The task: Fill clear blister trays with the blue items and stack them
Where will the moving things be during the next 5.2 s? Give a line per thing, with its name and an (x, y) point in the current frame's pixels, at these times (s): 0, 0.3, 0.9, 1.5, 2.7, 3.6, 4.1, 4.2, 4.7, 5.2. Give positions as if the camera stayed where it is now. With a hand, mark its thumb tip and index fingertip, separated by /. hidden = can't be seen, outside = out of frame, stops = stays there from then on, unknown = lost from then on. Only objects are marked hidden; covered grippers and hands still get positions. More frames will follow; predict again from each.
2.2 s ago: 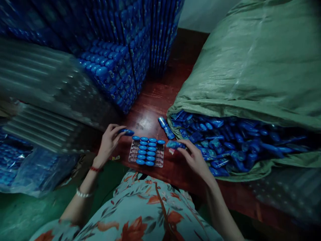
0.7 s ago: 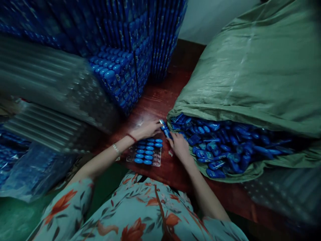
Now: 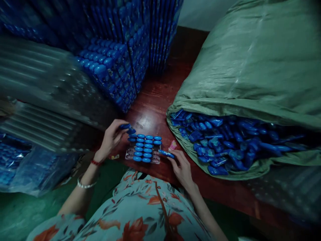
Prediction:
blue plastic item: (125, 127) (123, 144) (132, 144) (152, 152) (164, 155) stops
blue plastic item: (167, 154) (158, 149) (159, 148) (178, 161) (193, 169) stops
blue plastic item: hidden hidden hidden hidden hidden hidden (176, 127) (175, 127) (145, 145) (158, 160)
blue plastic item: hidden hidden hidden hidden hidden hidden (191, 127) (189, 125) (211, 171) (189, 176)
green woven sack: (253, 84) (253, 84) (253, 84) (253, 84) (304, 85) (280, 88) stops
left hand: (128, 128)/(129, 124) (120, 147)/(119, 142) (129, 148)/(135, 144) (150, 156)/(156, 154) (182, 108)/(181, 100) (173, 134)/(178, 125) (176, 133)/(173, 127) (174, 132)/(174, 126) (145, 148)/(145, 145) (152, 162)/(158, 158)
right hand: (171, 157)/(169, 151) (163, 151)/(157, 147) (161, 152)/(156, 148) (180, 165)/(175, 160) (204, 122)/(209, 115) (197, 137)/(192, 128) (191, 128)/(191, 121) (188, 127)/(190, 121) (217, 170)/(216, 162) (197, 184)/(189, 175)

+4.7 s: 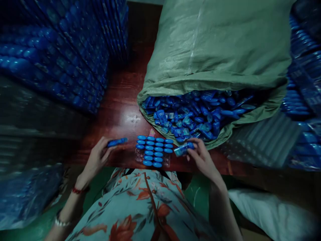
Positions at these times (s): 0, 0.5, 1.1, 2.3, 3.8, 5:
blue plastic item: (117, 142) (136, 152) (140, 152) stops
blue plastic item: (184, 149) (168, 159) stops
blue plastic item: hidden hidden hidden (153, 116) (128, 155) (137, 155)
blue plastic item: hidden hidden hidden (180, 163) (166, 165) (166, 159)
left hand: (116, 144)/(117, 141) (129, 156)/(135, 151) (140, 158)/(141, 159) (152, 119)/(153, 113) (125, 160)/(128, 151) (161, 124)/(158, 119)
right hand: (188, 146)/(187, 139) (176, 164)/(168, 157) (170, 162)/(163, 156) (184, 160)/(183, 157) (173, 171)/(166, 164) (166, 127)/(171, 123)

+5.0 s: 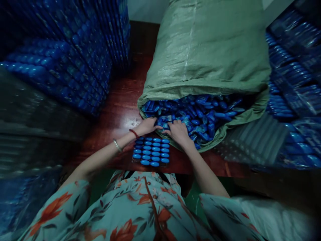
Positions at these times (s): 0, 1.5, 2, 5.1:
clear blister tray: (151, 153) (151, 153) (150, 151) outside
blue plastic item: (157, 123) (134, 161) hidden hidden
blue plastic item: (168, 126) (165, 165) (164, 162) hidden
left hand: (160, 126)/(157, 122) (131, 166)/(136, 166) (133, 170)/(138, 167) outside
right hand: (164, 129)/(169, 125) (170, 172)/(160, 167) (168, 169)/(159, 161) outside

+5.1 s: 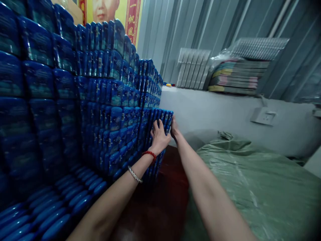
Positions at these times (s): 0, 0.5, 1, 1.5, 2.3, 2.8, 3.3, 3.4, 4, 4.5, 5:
left hand: (170, 134)/(162, 119) (157, 217)/(157, 201) unknown

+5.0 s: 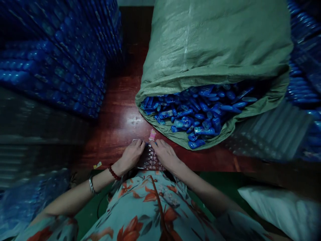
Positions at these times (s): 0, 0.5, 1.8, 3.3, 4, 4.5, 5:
clear blister tray: (148, 155) (160, 154) (158, 153) (160, 148) (153, 151) (150, 151) (149, 150)
blue plastic item: (148, 142) (157, 137) (157, 139) (160, 135) (152, 139) (148, 137) (148, 136)
blue plastic item: (171, 139) (165, 142) (167, 143) (168, 139) (162, 139) (157, 138) (157, 138)
blue plastic item: hidden hidden (149, 140) (157, 144) (152, 146) (146, 141) (147, 141)
blue plastic item: hidden hidden (183, 146) (166, 144) (160, 145) (156, 143) (156, 143)
left hand: (140, 149)/(145, 147) (155, 142)/(160, 134) (150, 143)/(149, 141) (151, 143)/(158, 140) (145, 143)/(151, 142) (142, 145)/(145, 138) (145, 93)/(141, 87)
right hand: (158, 148)/(151, 143) (169, 144)/(165, 137) (186, 149)/(185, 143) (173, 152)/(167, 145) (163, 148)/(156, 142) (177, 141)/(174, 133) (164, 119)/(165, 108)

